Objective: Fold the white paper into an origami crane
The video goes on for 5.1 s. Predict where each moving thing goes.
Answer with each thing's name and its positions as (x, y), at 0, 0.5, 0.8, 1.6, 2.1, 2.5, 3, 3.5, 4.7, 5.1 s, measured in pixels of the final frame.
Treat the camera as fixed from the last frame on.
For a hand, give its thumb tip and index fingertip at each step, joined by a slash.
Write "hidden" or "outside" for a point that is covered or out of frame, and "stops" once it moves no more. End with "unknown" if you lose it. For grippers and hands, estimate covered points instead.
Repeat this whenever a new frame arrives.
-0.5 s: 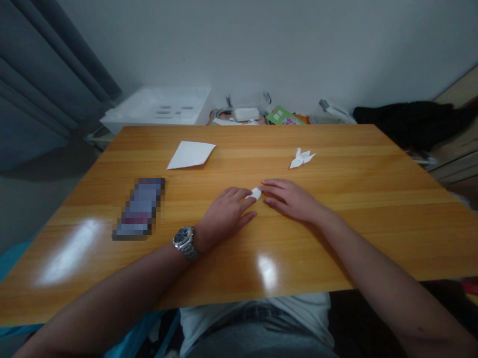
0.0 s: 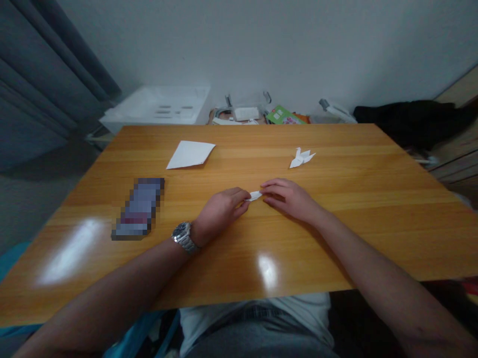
left hand: (248, 203)/(251, 201) (249, 200)/(253, 196) (253, 199)/(253, 197) (256, 198)/(253, 195) (255, 197)/(252, 196) (254, 197)/(251, 197) (252, 193)/(251, 197) (256, 198)/(253, 200) (257, 200)/(252, 202) (251, 193)/(248, 196)
right hand: (267, 199)/(259, 194) (265, 196)/(265, 196) (262, 197)/(264, 191) (256, 208)/(259, 206) stops

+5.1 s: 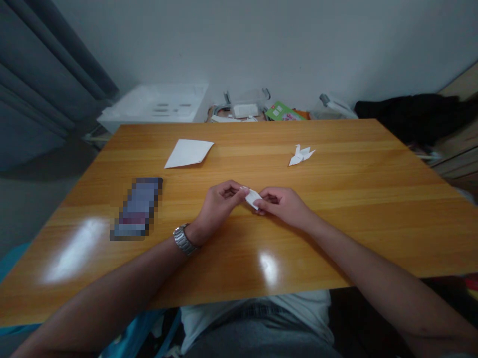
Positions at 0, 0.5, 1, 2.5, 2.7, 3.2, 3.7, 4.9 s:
left hand: (250, 192)/(247, 194) (252, 193)/(248, 190) (250, 195)/(248, 192) (247, 204)/(247, 192) stops
right hand: (255, 203)/(256, 207) (256, 200)/(256, 204) (255, 201)/(256, 194) (253, 204)/(250, 199) (253, 205)/(250, 199) (255, 203)/(254, 196) (257, 203)/(256, 197) (256, 203)/(257, 201)

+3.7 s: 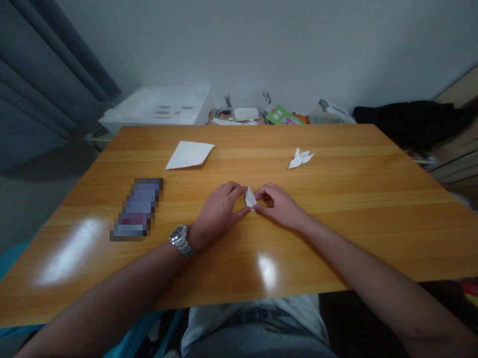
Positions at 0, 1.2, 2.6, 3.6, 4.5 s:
left hand: (249, 207)/(249, 192) (249, 205)/(250, 200) (250, 208)/(251, 207) (245, 212)/(252, 203) (246, 212)/(254, 203)
right hand: (256, 205)/(256, 199) (256, 205)/(257, 203) (257, 208)/(253, 206) (264, 209)/(250, 204) (267, 210)/(253, 206)

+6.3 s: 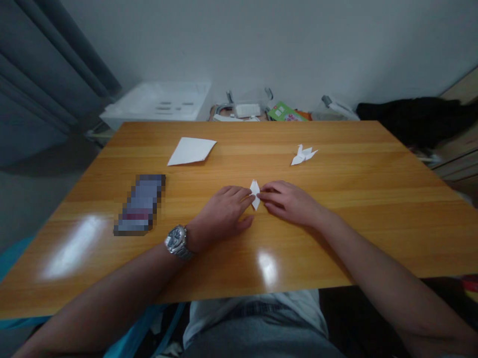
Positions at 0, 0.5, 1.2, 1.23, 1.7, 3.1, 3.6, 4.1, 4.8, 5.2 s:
left hand: (253, 216)/(256, 199) (256, 214)/(253, 196) (246, 200)/(248, 196) (246, 200)/(247, 197) (247, 196)/(250, 192) (251, 205)/(254, 198) (251, 200)/(249, 190) stops
right hand: (267, 203)/(258, 200) (266, 200)/(258, 195) (263, 202)/(256, 198) (263, 202)/(257, 198) (264, 195)/(258, 195) (261, 198)/(255, 197) (257, 201)/(254, 199) (257, 200)/(254, 190) stops

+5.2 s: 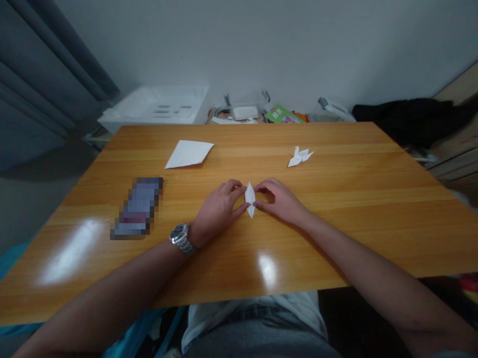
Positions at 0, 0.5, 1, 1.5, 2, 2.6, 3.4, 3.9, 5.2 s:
left hand: (249, 204)/(249, 191) (248, 203)/(249, 191) (248, 204)/(251, 192) (247, 202)/(248, 195) (248, 202)/(247, 199) (248, 200)/(246, 201) (249, 206)/(250, 203) stops
right hand: (255, 202)/(254, 192) (255, 202)/(254, 192) (254, 203)/(254, 194) (254, 203)/(255, 197) (255, 200)/(255, 200) (255, 200)/(256, 201) (255, 205)/(252, 205) (257, 206)/(251, 206) (255, 205)/(253, 196)

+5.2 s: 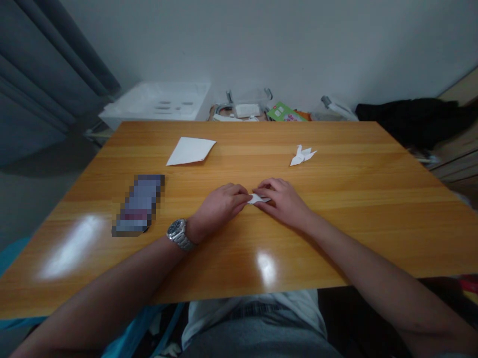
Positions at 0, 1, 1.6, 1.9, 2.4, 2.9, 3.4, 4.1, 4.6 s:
left hand: (248, 204)/(252, 201) (249, 194)/(251, 190) (251, 195)/(254, 193) (253, 196)/(254, 193) (252, 194)/(250, 195) stops
right hand: (257, 203)/(254, 194) (257, 199)/(257, 190) (259, 195)/(261, 198) (258, 197)/(261, 199) (255, 199)/(257, 197) (254, 203)/(257, 201) (257, 197)/(257, 197) (258, 200)/(263, 202) (257, 197)/(258, 199)

